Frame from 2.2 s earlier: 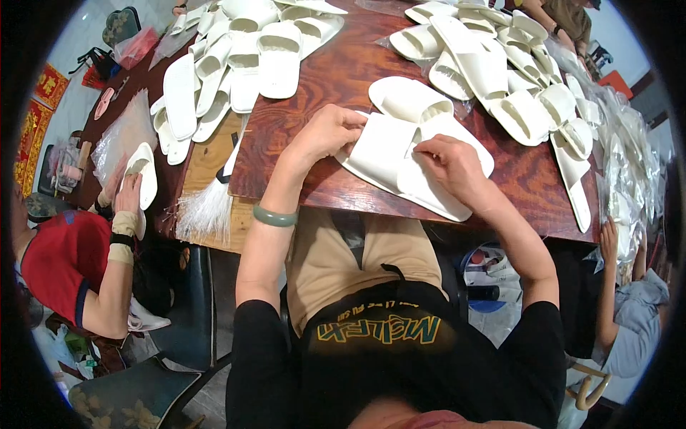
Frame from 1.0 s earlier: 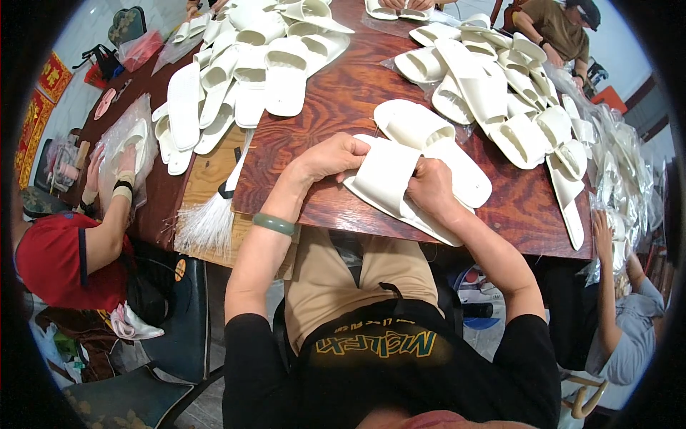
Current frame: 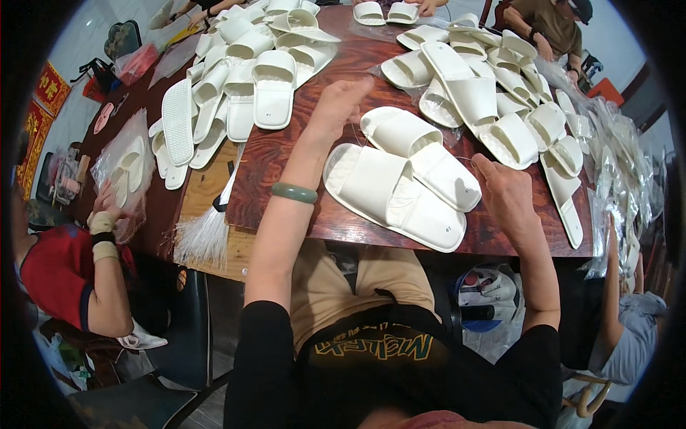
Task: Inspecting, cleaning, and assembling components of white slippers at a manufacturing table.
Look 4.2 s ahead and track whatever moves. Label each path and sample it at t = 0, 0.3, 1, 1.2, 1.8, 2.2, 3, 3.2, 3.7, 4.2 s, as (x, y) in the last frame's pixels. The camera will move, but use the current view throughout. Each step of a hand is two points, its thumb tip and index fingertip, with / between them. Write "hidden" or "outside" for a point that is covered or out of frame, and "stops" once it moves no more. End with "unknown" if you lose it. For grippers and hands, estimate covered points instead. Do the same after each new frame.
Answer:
white slipper: (420, 156) (420, 156) (421, 154) (417, 151) (409, 143) (406, 140) (417, 183) stops
thin plastic tie: (413, 161) (417, 167) (430, 165) (423, 153) (416, 149) (415, 153) (384, 107) (385, 105) (385, 113) (387, 113)
left hand: (368, 82)/(366, 95) (384, 118)/(379, 124) (385, 117)/(384, 128) (387, 118)/(389, 128) (385, 116)/(387, 130) (381, 111)/(385, 122) (386, 94)/(392, 99) (383, 93)/(390, 93) (378, 106)/(380, 116) (379, 107)/(382, 117)
right hand: (481, 174)/(479, 167) (460, 171)/(462, 161) (445, 164)/(449, 164) (430, 153)/(433, 152) (418, 145)/(421, 142) (417, 142)/(416, 136) (385, 113)/(379, 106) (391, 114)/(386, 114) (392, 113)/(387, 118) (392, 114)/(387, 122)

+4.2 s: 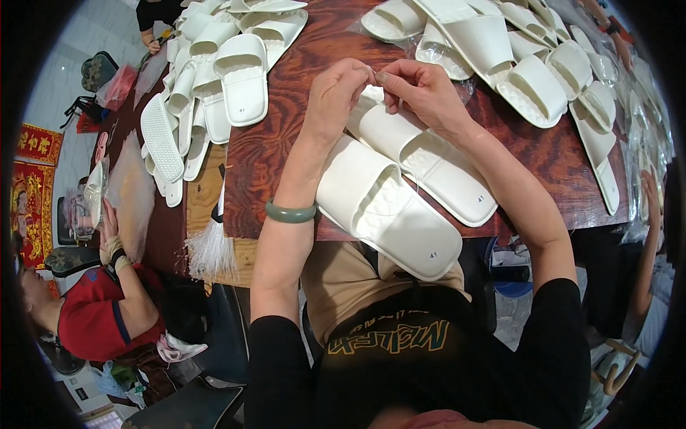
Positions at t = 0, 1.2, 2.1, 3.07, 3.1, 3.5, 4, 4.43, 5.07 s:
thin plastic tie: (375, 77) (389, 80) (378, 79) (402, 70) (404, 74) (398, 76) (397, 77) (380, 70) hidden
left hand: (364, 72)/(371, 83) (383, 69)/(383, 89) (369, 74)/(370, 91) (388, 85)/(397, 84) (398, 80)/(405, 84) (391, 75)/(396, 89) (390, 74)/(396, 88) (363, 65)/(372, 77) (342, 245)/(368, 190)
right hand: (382, 77)/(379, 87) (392, 75)/(389, 80) (381, 79)/(380, 80) (402, 79)/(393, 77) (411, 75)/(402, 76) (402, 72)/(400, 75) (402, 74)/(400, 78) (400, 68)/(394, 67) (391, 63)/(383, 76)

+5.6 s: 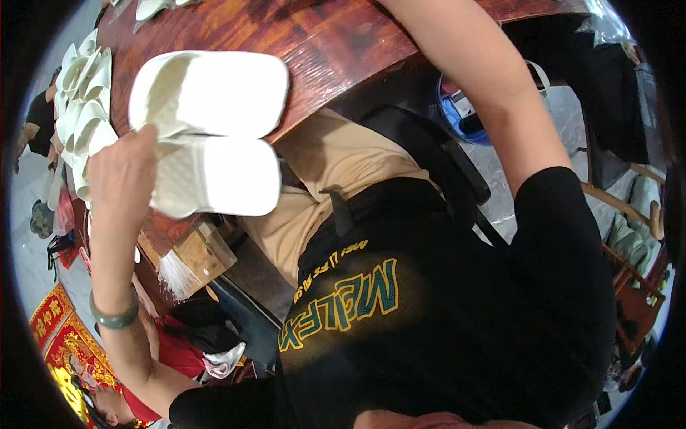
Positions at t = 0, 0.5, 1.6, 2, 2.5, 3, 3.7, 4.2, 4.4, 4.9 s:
white slipper: (209, 177) (106, 239) (138, 247) stops
white slipper: (209, 94) (94, 200) (119, 212) stops
white slipper: hidden hidden outside outside (173, 131) (167, 130) (167, 130) (181, 123) (185, 119) (202, 107)
white slipper: hidden hidden outside outside (223, 52) (217, 48) stops
thin plastic tie: hidden hidden hidden hidden hidden (200, 158) (204, 153) (198, 115) (193, 112) (188, 121)
left hand: (143, 146)/(146, 135) (77, 228)/(77, 226) (169, 64)/(176, 67) (153, 72)/(159, 78) (131, 183)/(124, 143) (207, 178)/(208, 140) (180, 130)/(197, 117) (152, 131)/(170, 143) (124, 93)/(143, 102) (136, 74)/(151, 72)

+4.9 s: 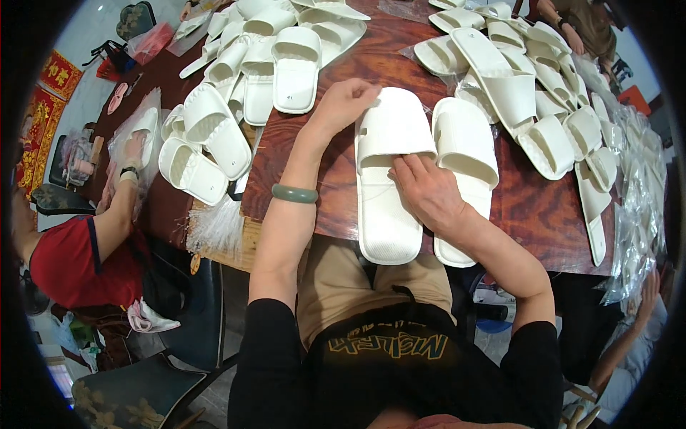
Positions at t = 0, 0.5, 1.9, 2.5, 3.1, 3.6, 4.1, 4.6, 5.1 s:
white slipper: (392, 174) (390, 175) (380, 188) (379, 183) (397, 200) stops
thin plastic tie: (388, 177) (388, 169) (389, 181) (384, 183) (373, 171) (429, 182) (450, 183) stops
left hand: (374, 87)/(370, 95) (406, 106)/(381, 112) (388, 110)/(380, 127) (365, 85)/(363, 81) (338, 70)/(338, 67) (423, 92)/(423, 92) (450, 117)/(447, 118) (454, 121)/(452, 126) (453, 124)/(451, 127)
right hand: (397, 176)/(403, 169) (397, 178)/(399, 170) (397, 194)/(402, 185) (406, 212)/(400, 189) (425, 209)/(422, 192) (467, 203)/(454, 210) (465, 186)/(468, 200) (461, 173)/(464, 183) (460, 177)/(455, 184)

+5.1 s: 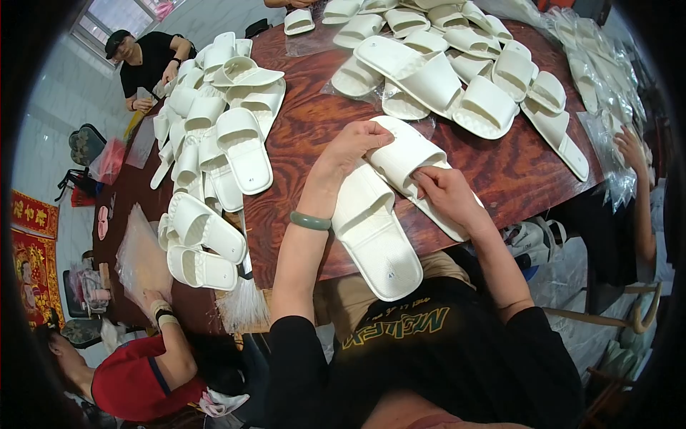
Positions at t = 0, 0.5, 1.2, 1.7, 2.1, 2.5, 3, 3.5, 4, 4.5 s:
white slipper: (420, 177) (405, 161) (420, 192) stops
thin plastic tie: (412, 182) (413, 163) (382, 130) (361, 130) (362, 132) (362, 136) (361, 138) (364, 140) (363, 145) (363, 146)
left hand: (393, 137)/(393, 139) (382, 128)/(383, 130) (376, 132)/(377, 133) (339, 134)/(340, 130) (348, 138)/(352, 135) (350, 142)/(354, 139) (351, 142)/(355, 139) (357, 144)/(360, 142) stops
right hand: (418, 178)/(419, 185) (418, 158)/(423, 156) (387, 138)/(389, 139) (373, 129)/(371, 130) (378, 134)/(375, 128) (376, 139)/(373, 133) (375, 140)/(370, 134) (375, 141)/(371, 136) stops

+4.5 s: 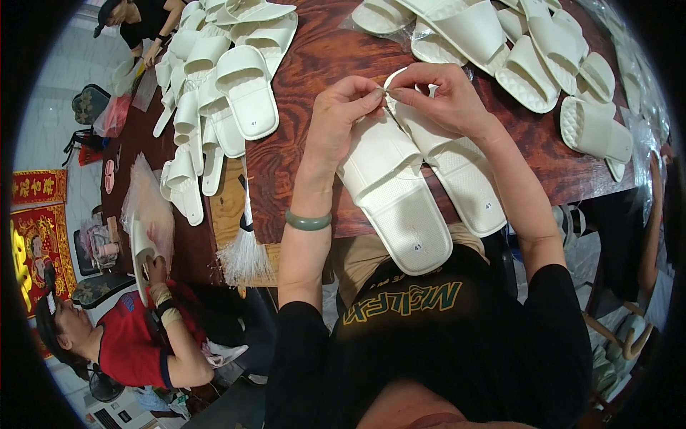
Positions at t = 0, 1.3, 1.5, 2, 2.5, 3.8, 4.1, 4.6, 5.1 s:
white slipper: (393, 190) (388, 192) (388, 194) (368, 214) (197, 225) (204, 238) stops
white slipper: (450, 158) (453, 154) (454, 152) (418, 149) (213, 175) (225, 186) stops
white slipper: (596, 129) (596, 129) (596, 129) (596, 129) (596, 129) (598, 116) (528, 166) (365, 167) (365, 167)
white slipper: hidden hidden hidden (541, 36) (541, 36) (559, 62) (540, 92) (399, 133) (399, 133)
thin plastic tie: hidden hidden hidden hidden hidden hidden hidden (351, 225) (393, 217)
left hand: (379, 91)/(382, 88) (421, 169)/(388, 96) (419, 172)/(393, 99) (369, 155)/(351, 119) (177, 192)/(174, 179) (299, 181)/(301, 176) (317, 195)/(319, 191) (334, 230)/(343, 207) (385, 196)/(389, 185)
right hand: (401, 92)/(394, 86) (439, 49)/(431, 50) (436, 49)/(428, 50) (414, 56)/(412, 63) (409, 78)/(405, 78) (572, 85)/(568, 74) (551, 133)/(537, 117) (420, 147)/(414, 123) (413, 237)/(399, 231)

